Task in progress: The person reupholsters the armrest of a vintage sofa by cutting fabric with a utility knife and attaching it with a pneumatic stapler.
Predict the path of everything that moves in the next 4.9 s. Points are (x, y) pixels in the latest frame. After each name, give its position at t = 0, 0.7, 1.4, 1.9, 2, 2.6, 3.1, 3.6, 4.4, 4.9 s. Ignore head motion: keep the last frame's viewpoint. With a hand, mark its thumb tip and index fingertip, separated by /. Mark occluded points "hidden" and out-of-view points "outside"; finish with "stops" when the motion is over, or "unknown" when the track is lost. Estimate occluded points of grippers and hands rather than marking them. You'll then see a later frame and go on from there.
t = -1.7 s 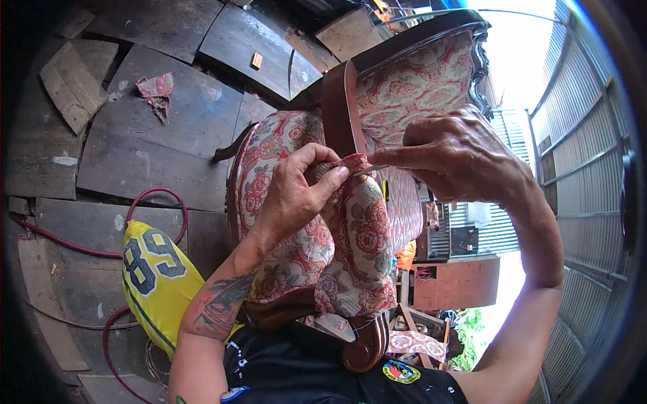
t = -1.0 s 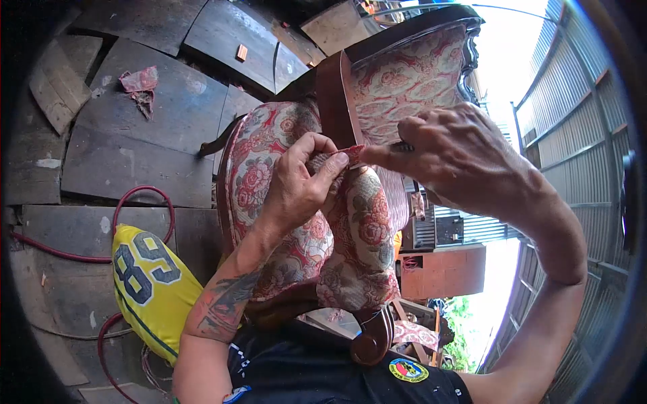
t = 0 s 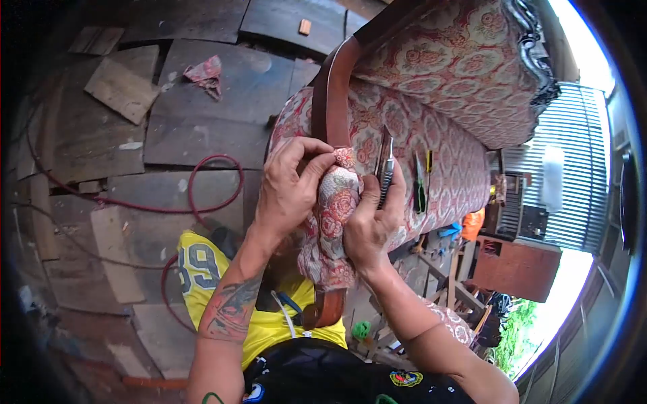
silver and black utility knife: (386, 170) (363, 161) (366, 109) (316, 163) (319, 162) (298, 175) (285, 183) (299, 174) (323, 159) (357, 139)
floral armrest fabric piece: (335, 214) (343, 208) (338, 211) (339, 215) (339, 215) (344, 215) (343, 216) (349, 212) (344, 214) (340, 214)
left hand: (328, 158)/(324, 148) (325, 186)/(335, 170) (314, 158)/(312, 157) (314, 155)/(313, 151) (311, 155)/(313, 151) (311, 153)/(316, 150) (311, 155)/(314, 150) (317, 151)/(317, 149) (309, 151)/(313, 150) (309, 153)/(311, 148)
right hand: (373, 178)/(389, 157) (347, 173)/(343, 160) (365, 137)/(364, 137) (342, 151)/(284, 163) (346, 145)/(289, 167) (331, 142)/(275, 185) (319, 154)/(261, 197) (344, 160)/(286, 170) (359, 160)/(290, 171) (407, 140)/(335, 135)

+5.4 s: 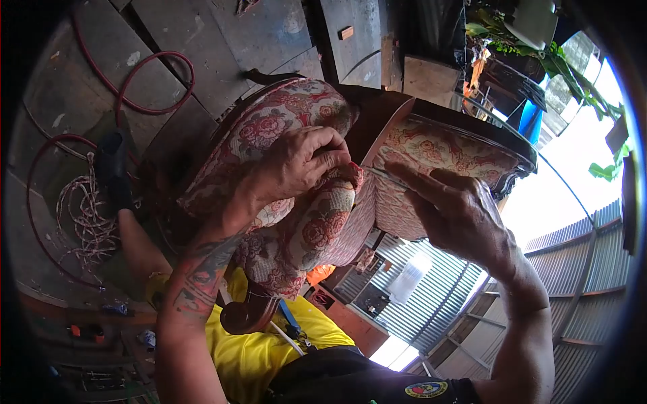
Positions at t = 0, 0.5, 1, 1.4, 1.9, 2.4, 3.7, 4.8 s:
silver and black utility knife: (398, 182) (376, 186) (367, 183) (382, 181) (399, 180) (413, 179) (356, 156) (325, 177)
floral armrest fabric piece: (318, 224) (318, 226) (320, 227) (321, 228) (321, 228) (318, 226) (348, 219) (344, 224)
left hand: (347, 159)/(342, 154) (349, 165)/(345, 160) (349, 165)/(345, 159) (352, 166)/(346, 162) (350, 167)/(344, 164) (348, 169)/(344, 159) (348, 190)/(350, 182) (346, 190)/(349, 179)
right hand: (415, 196)/(391, 165) (405, 206)/(374, 171) (405, 208)/(365, 169) (394, 215)/(359, 170) (422, 215)/(395, 186) (394, 198)/(406, 186) (369, 172)/(363, 169) (335, 180)/(339, 180)

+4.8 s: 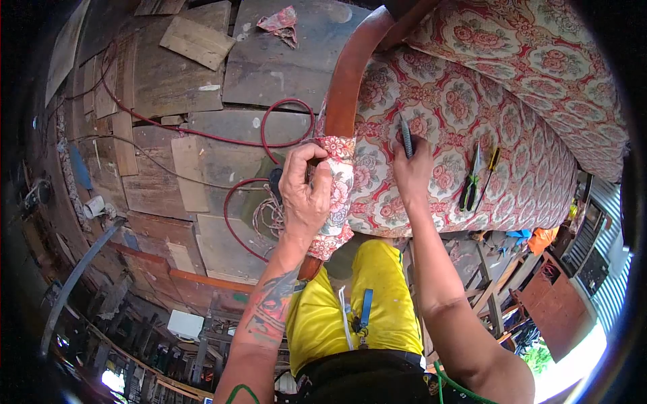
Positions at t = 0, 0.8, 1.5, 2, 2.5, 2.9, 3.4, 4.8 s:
green and black needle-nose pliers: (471, 183) (471, 183) (472, 169) (435, 227) (377, 209) (377, 210) (379, 202) (381, 178)
floral armrest fabric piece: (337, 194) (338, 194) (348, 200) (338, 197) (324, 194) (319, 192) (319, 194) (324, 196)
left hand: (320, 164)/(320, 153) (332, 148)/(325, 138) (333, 151)/(331, 142) (325, 145)/(324, 138) (323, 141)/(323, 137) (322, 136)/(322, 129) (321, 145)/(321, 138) (320, 148)/(322, 134)
right hand: (397, 140)/(411, 136) (379, 176)/(380, 170) (465, 184)/(477, 183) (432, 241)/(424, 245) (364, 223)/(378, 244) (364, 226)/(381, 244) (367, 218)/(387, 235) (377, 202)/(399, 207)

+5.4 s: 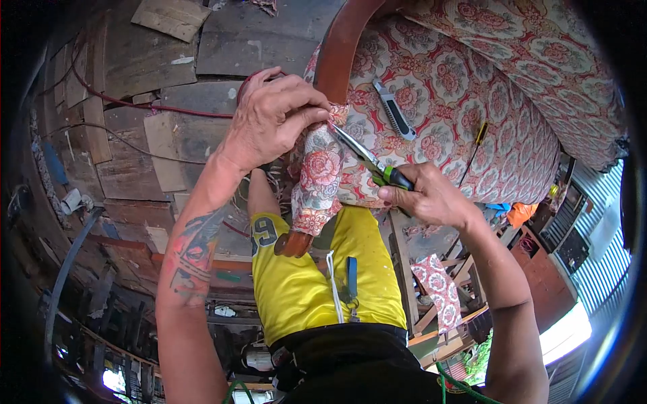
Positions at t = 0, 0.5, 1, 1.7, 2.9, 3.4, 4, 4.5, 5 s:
green and black needle-nose pliers: (378, 168) (387, 156) (384, 150) (381, 140) (383, 139) (383, 136) (383, 141) (376, 134) (439, 121)
right hand: (379, 193)/(397, 196) (388, 173)/(397, 181) (388, 169)/(403, 181) (387, 161)/(405, 159) (400, 152)/(409, 143) (387, 149)/(399, 138) (405, 151)/(405, 138) (391, 139)/(392, 120) (424, 132)/(433, 131)

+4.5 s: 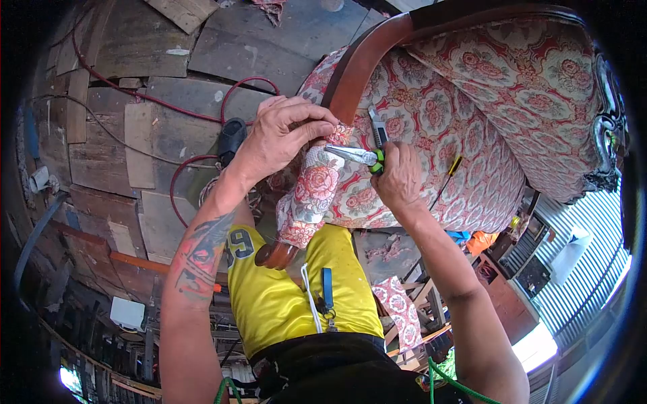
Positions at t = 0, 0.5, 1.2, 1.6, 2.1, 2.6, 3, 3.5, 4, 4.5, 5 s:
green and black needle-nose pliers: (368, 158) (422, 152) (428, 157) (428, 157) (428, 157) (428, 157) (428, 157) hidden hidden hidden hidden
left hand: (329, 129)/(328, 122) (330, 136)/(328, 123) (334, 133)/(341, 114) (332, 128)/(338, 108) (161, 242)/(163, 222) (89, 314)/(87, 299) (74, 304)/(75, 294) (68, 295)/(71, 291) unknown
right hand: (380, 164)/(385, 146) (407, 160)/(415, 160) (319, 305)/(325, 302) (278, 302)/(276, 295) (230, 333)/(227, 331) (228, 325)/(229, 318) (213, 324)/(215, 318) (55, 205)/(63, 196) (69, 137)/(68, 134) unknown

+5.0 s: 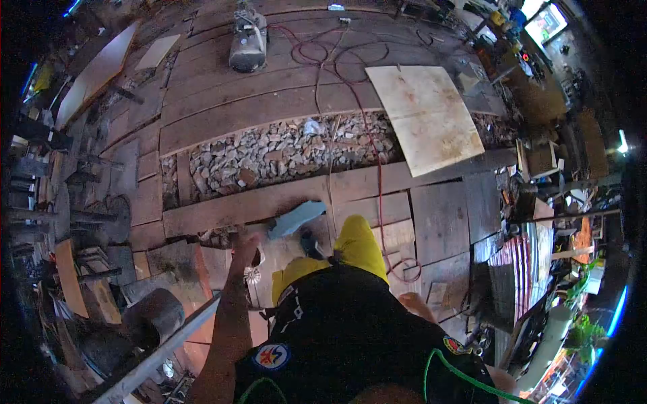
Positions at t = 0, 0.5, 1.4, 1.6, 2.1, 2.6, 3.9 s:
left hand: (258, 239)/(257, 241) (268, 231)/(265, 225) (241, 151)/(240, 151) (223, 133)/(220, 136) (263, 102)/(266, 110) (275, 102)/(277, 107) (352, 162)/(353, 159)
right hand: (398, 301)/(397, 300) (410, 154)/(411, 156) (305, 56)/(304, 60) (287, 39)/(287, 43) (255, 31)/(259, 36) (271, 43)/(268, 48) (215, 185)/(216, 183)

